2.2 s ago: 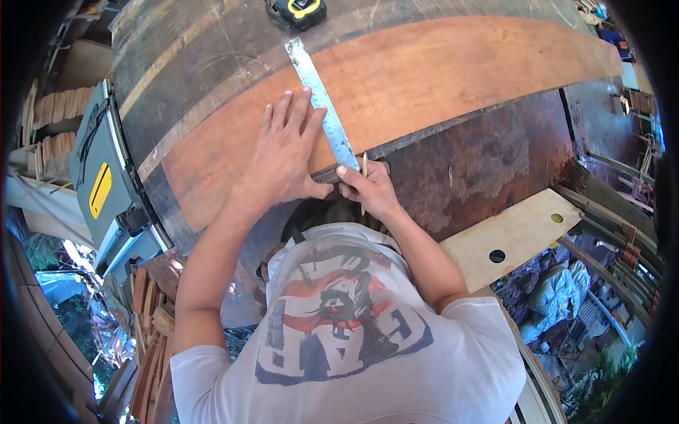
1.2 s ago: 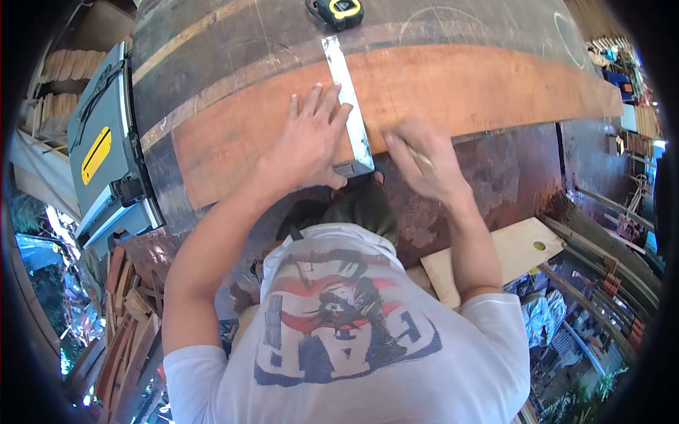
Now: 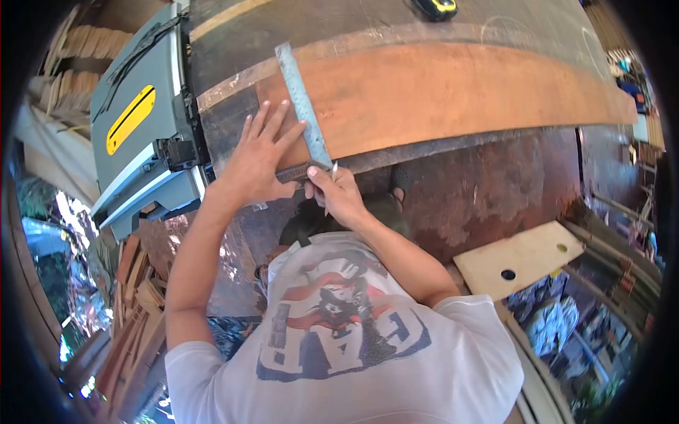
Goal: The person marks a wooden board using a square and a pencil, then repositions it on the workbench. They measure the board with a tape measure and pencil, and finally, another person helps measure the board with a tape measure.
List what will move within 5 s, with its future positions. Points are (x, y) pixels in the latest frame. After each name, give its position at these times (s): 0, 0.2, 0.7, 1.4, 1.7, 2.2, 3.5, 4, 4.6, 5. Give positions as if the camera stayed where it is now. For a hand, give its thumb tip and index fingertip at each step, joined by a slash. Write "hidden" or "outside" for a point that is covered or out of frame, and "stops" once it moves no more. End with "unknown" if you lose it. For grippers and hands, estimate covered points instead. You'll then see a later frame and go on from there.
metal try square: (304, 110) (314, 106) (313, 113) (314, 112) (315, 111) (314, 109) (299, 108) (243, 133) (208, 64) (224, 67)
wooden pencil: (332, 182) (335, 182) (336, 185) (337, 184) (338, 184) (339, 183) (361, 228) (363, 225) (367, 220) (597, 183)
left hand: (288, 183)/(305, 123) (295, 176)/(314, 116) (295, 184)/(312, 110) (296, 182)/(312, 109) (295, 183)/(312, 109) (296, 183)/(311, 109) (292, 182)/(307, 105) (283, 223)/(270, 168) (239, 101)/(230, 82) (251, 93)/(236, 77)
right hand: (314, 171)/(314, 192) (323, 163)/(315, 180) (323, 170)/(314, 186) (323, 170)/(316, 187) (323, 170)/(316, 187) (323, 170)/(314, 188) (352, 219)/(363, 225) (293, 194)/(289, 200) (359, 193)/(362, 188) (621, 150)/(622, 142)

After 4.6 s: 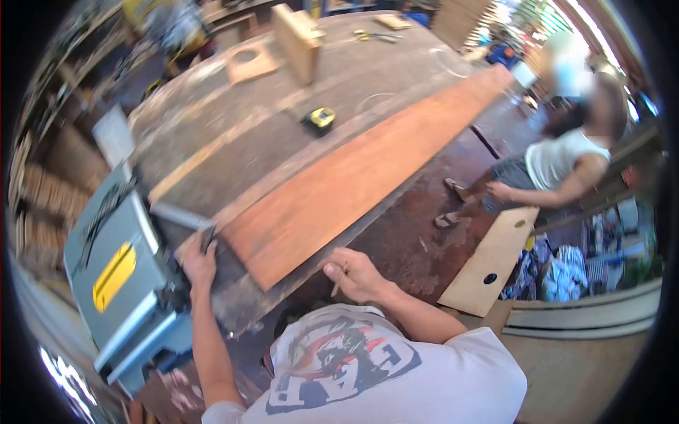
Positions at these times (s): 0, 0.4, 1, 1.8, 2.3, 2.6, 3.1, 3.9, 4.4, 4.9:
metal try square: (186, 219) (196, 220) (199, 218) (199, 218) (199, 218) hidden hidden hidden hidden hidden
wooden pencil: (338, 282) (470, 165) (537, 87) (434, 297) (473, 220) (589, 137) (511, 176) (523, 163) (528, 158) hidden
left hand: (214, 245)/(203, 232) (220, 238)/(204, 227) (227, 278)/(207, 280) (226, 271)/(211, 269) (370, 169)/(348, 153) (465, 152)/(456, 130) (490, 136)/(485, 125) (516, 105)/(513, 93) (533, 108)/(531, 98) (529, 98)/(525, 87)
right hand: (325, 267)/(326, 267) (483, 126)/(483, 120) (537, 91)/(547, 93) (430, 298)/(435, 300) (478, 204)/(484, 194) (586, 135)/(596, 133) (511, 176)/(509, 181) (515, 196)/(511, 200) (530, 154)/(528, 157) (516, 190)/(516, 193)

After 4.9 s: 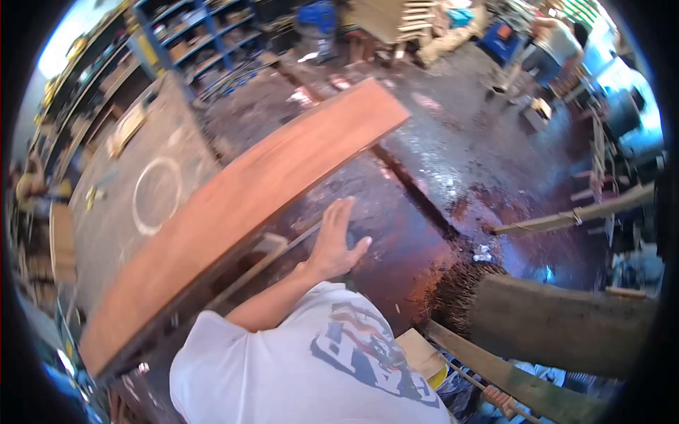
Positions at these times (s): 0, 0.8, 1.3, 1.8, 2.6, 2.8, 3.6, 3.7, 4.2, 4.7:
long reddish wooden board: (221, 212) (221, 212) (221, 212) (221, 212) (221, 212) (221, 212) (221, 212) (221, 212) (221, 212) (219, 226)
left hand: (362, 240)/(346, 201) (364, 106)/(341, 84) (515, 103)/(510, 88) (564, 120)/(558, 107) (486, 101)/(475, 88) (525, 111)/(519, 91) (509, 141)/(508, 136) (494, 159)/(492, 151) (290, 167)/(268, 160) (180, 217)/(166, 229)
right hand: (389, 346)/(392, 347) (443, 264)/(443, 264) (492, 195)/(491, 196) (487, 195)/(487, 198) (477, 184)/(481, 188) (472, 183)/(474, 188) (456, 202)/(460, 204) (451, 207)/(455, 208) (449, 209)/(453, 207) (398, 95)/(401, 95)

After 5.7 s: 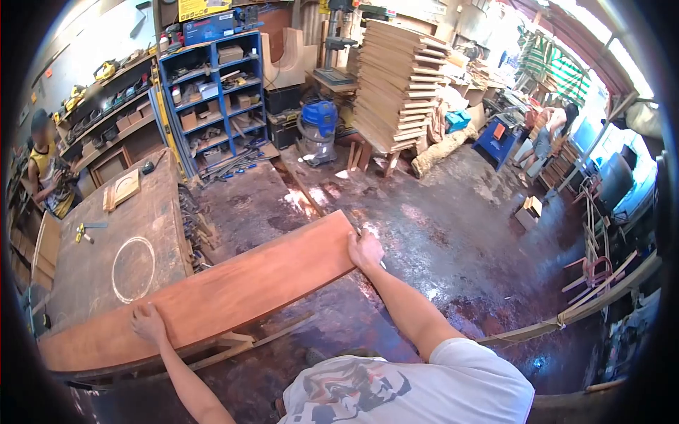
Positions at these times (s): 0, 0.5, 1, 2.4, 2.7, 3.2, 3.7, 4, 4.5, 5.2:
long reddish wooden board: (196, 307) (198, 305) (197, 307) (199, 307) (196, 308) (196, 307) (196, 306) (196, 305) (195, 308) (184, 313)

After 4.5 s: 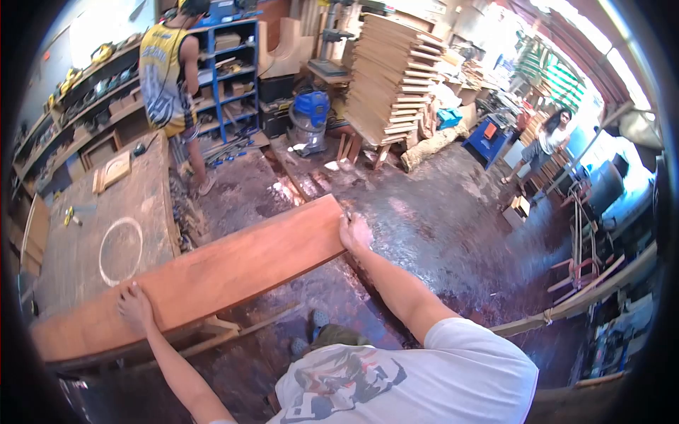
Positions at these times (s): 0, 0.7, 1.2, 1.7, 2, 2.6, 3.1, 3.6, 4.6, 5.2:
long reddish wooden board: (182, 288) (170, 294) stops

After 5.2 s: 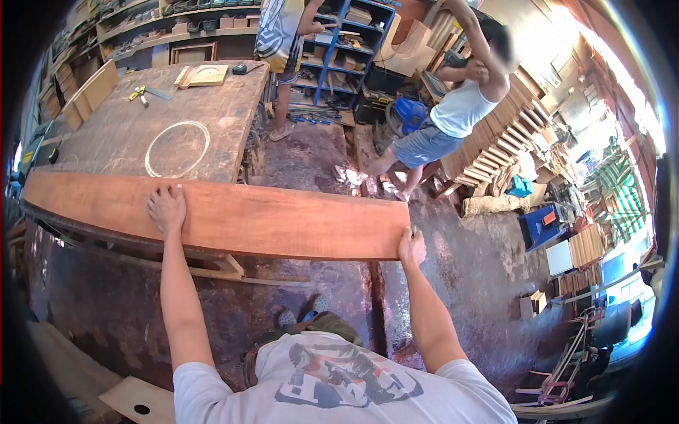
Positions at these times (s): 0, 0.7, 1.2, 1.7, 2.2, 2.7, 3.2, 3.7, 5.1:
long reddish wooden board: (212, 217) (212, 216) (213, 216) (214, 216) (214, 214) (211, 218) (217, 211) (186, 207) (147, 193)
left hand: (178, 187)/(166, 188) (178, 189)/(166, 189) (177, 188)/(166, 188) (178, 188)/(166, 189) (176, 186)/(163, 187) (180, 187)/(166, 186) (178, 187)/(165, 189) (160, 209)/(148, 207) (172, 413)/(171, 415)
right hand: (408, 227)/(412, 234) (407, 227)/(411, 234) (408, 227)/(412, 234) (407, 228)/(411, 235) (407, 226)/(413, 230) (408, 227)/(413, 233) (408, 227)/(414, 233) (406, 226)/(415, 231) (310, 346)/(317, 345)

